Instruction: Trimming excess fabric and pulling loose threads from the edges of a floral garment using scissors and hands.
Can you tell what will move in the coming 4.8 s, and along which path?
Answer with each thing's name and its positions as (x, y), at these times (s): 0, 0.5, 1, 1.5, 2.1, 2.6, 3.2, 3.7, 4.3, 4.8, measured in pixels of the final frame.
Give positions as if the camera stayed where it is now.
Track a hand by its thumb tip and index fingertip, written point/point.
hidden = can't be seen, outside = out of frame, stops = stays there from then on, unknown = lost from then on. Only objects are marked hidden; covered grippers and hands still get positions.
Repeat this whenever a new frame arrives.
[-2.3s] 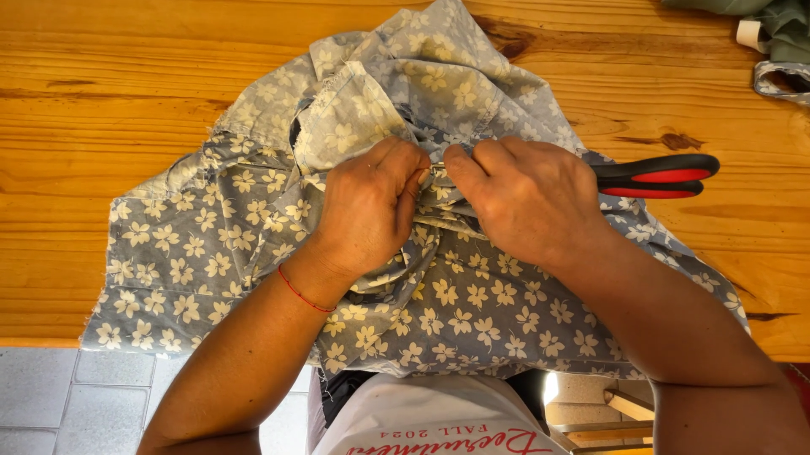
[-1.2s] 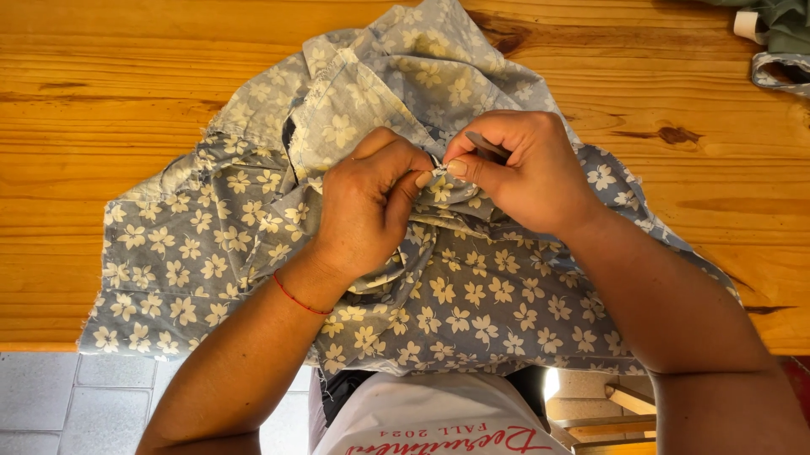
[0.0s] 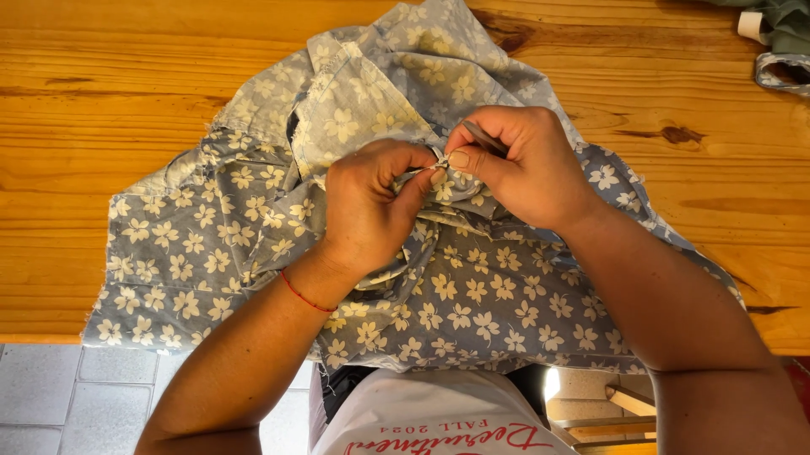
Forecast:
black and red scissors: (489, 139) (620, 170) (608, 178) (604, 173) (598, 176) (599, 178) (601, 173) (487, 155) (608, 179) (603, 181)
left hand: (440, 167)/(436, 172) (432, 160)/(426, 166) (426, 161)/(425, 164) (425, 162)/(422, 169) (424, 161)/(421, 169) (423, 162)/(421, 168) (424, 165)/(421, 174) (428, 166)/(429, 170) (426, 162)/(423, 173) (420, 164)/(421, 173)
right hand: (450, 153)/(451, 162) (486, 129)/(474, 70) (460, 158)/(468, 168) (468, 155)/(459, 159) (459, 159)/(471, 171) (457, 163)/(468, 172) (484, 161)/(460, 155) (445, 161)/(449, 163) (476, 142)/(471, 84) (457, 167)/(465, 171)

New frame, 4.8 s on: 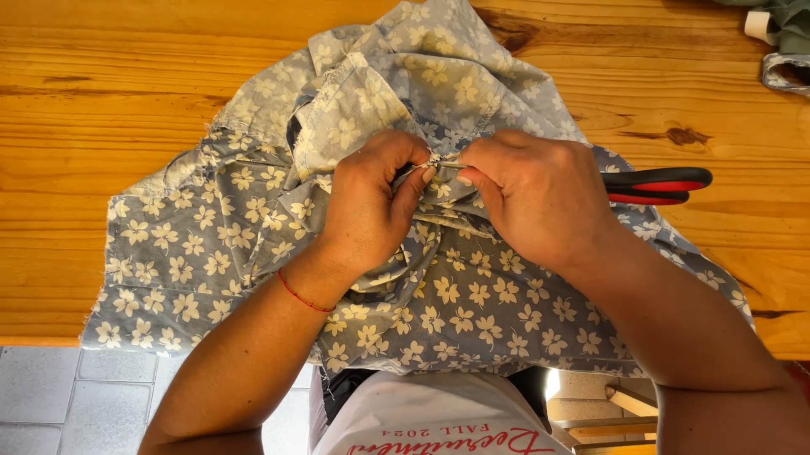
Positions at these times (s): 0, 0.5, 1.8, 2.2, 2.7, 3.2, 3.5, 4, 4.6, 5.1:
black and red scissors: (610, 183) (605, 188) (584, 170) (585, 169) (585, 167) (621, 182) (611, 187) (608, 182) (584, 169) (485, 156)
left hand: (425, 165)/(425, 174) (425, 167)/(425, 176) (434, 172)/(436, 174) (446, 176)/(439, 172) (438, 170)/(434, 174) (434, 167)/(434, 172) (434, 165)/(434, 169) (431, 167)/(432, 170) (437, 170)/(439, 169) (446, 174)/(435, 166)
right hand: (461, 168)/(469, 172) (460, 169)/(466, 170) (452, 164)/(455, 165) (456, 163)/(459, 167) (457, 161)/(456, 159) (485, 157)/(465, 141) (467, 162)/(470, 167) (458, 161)/(473, 168) (451, 161)/(452, 158) (457, 157)/(458, 165)

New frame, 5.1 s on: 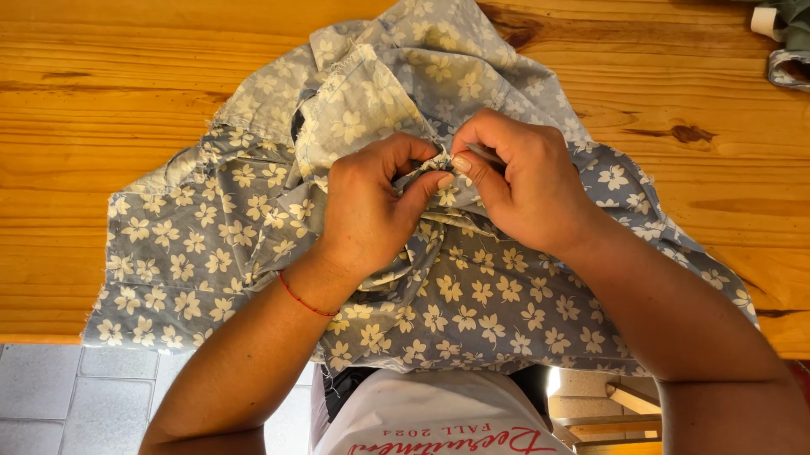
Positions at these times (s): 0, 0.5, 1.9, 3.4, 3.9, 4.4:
black and red scissors: (487, 154) (587, 173) (613, 188) (494, 153) (497, 154) (502, 148)
left hand: (448, 172)/(437, 164) (440, 167)/(437, 169) (429, 167)/(435, 163) (433, 162)/(436, 163) (450, 169)/(408, 205) (444, 177)/(435, 182)
right hand: (459, 155)/(460, 163) (465, 150)/(465, 137) (476, 168)/(476, 169) (447, 167)/(448, 157) (450, 153)/(449, 159) (454, 148)/(457, 157)

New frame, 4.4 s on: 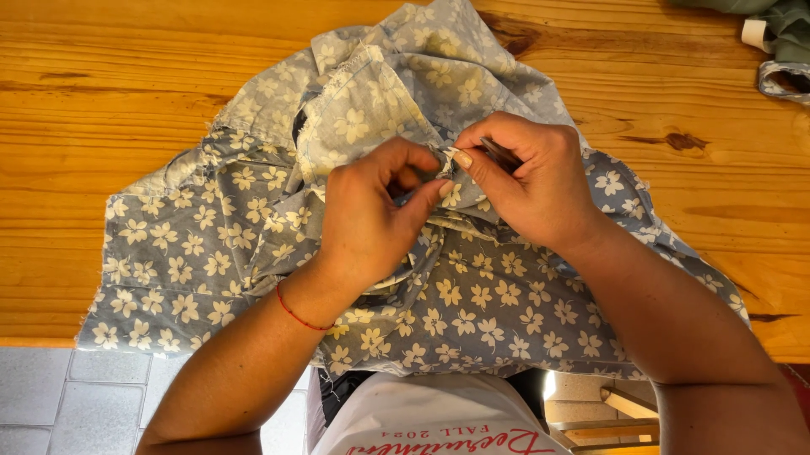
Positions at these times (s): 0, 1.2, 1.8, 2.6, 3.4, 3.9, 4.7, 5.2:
black and red scissors: (502, 153) (495, 158) (497, 157) (612, 188) (609, 198) (605, 191) (500, 154) (496, 154)
left hand: (446, 180)/(436, 185) (440, 175)/(438, 177) (444, 171)/(442, 176) (430, 164)/(422, 173) (431, 168)/(425, 176) (429, 171)/(423, 180) (448, 181)/(431, 177) (453, 173)/(438, 183)
right hand: (455, 152)/(458, 161) (451, 160)/(451, 162) (452, 160)/(458, 166) (464, 163)/(471, 167) (462, 169)/(473, 173) (494, 163)/(467, 156) (455, 160)/(458, 161) (453, 162)/(458, 166)

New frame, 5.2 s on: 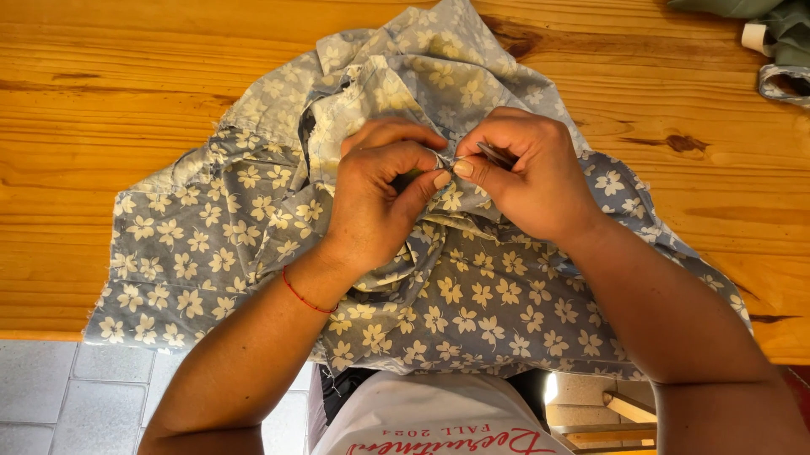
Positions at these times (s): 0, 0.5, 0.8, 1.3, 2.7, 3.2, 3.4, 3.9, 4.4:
black and red scissors: (497, 154) (635, 184) (617, 193) (608, 196) (497, 161) (498, 156) (499, 152) (637, 183) (613, 195)
left hand: (454, 171)/(440, 182) (437, 168)/(427, 176) (437, 167)/(426, 175) (437, 166)/(422, 177) (458, 178)/(434, 178) (444, 174)/(437, 180) (444, 175)/(437, 184) (433, 172)/(428, 178) (432, 172)/(427, 181)
right hand: (455, 162)/(460, 165) (513, 156)/(475, 133) (475, 164)/(476, 167) (467, 166)/(473, 165) (451, 170)/(459, 172) (458, 162)/(465, 164) (462, 157)/(467, 158) (499, 158)/(476, 145) (471, 167)/(476, 174)

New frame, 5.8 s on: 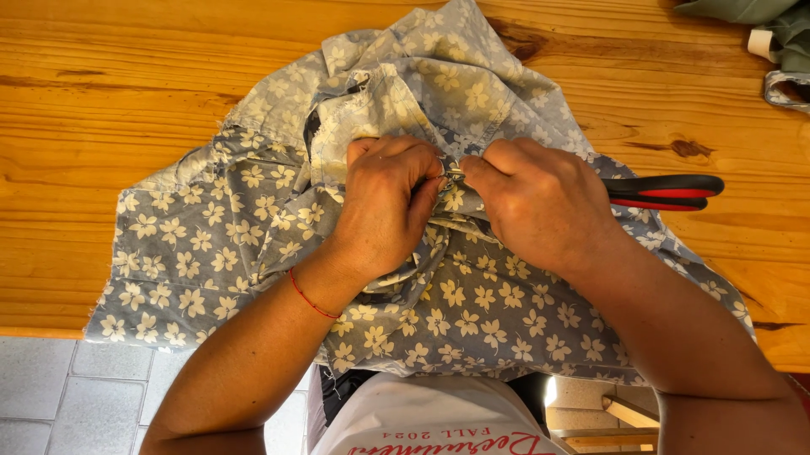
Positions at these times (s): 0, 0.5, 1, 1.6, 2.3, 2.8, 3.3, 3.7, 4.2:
black and red scissors: (615, 190) (626, 186) (506, 151) (504, 154) (499, 154) (622, 195) (610, 206) (609, 204) (603, 197)
left hand: (436, 175)/(432, 191) (444, 178)/(441, 184) (449, 179)/(442, 183) (441, 172)/(445, 171) (455, 171)/(439, 183) (445, 166)/(430, 183) stops
right hand: (485, 169)/(466, 162) (472, 169)/(475, 134) (472, 156)/(476, 156) (473, 155)/(474, 154) (466, 157)/(470, 159) (479, 168)/(478, 173) (470, 166)/(477, 172) (465, 167)/(478, 172) (470, 163)/(472, 166)

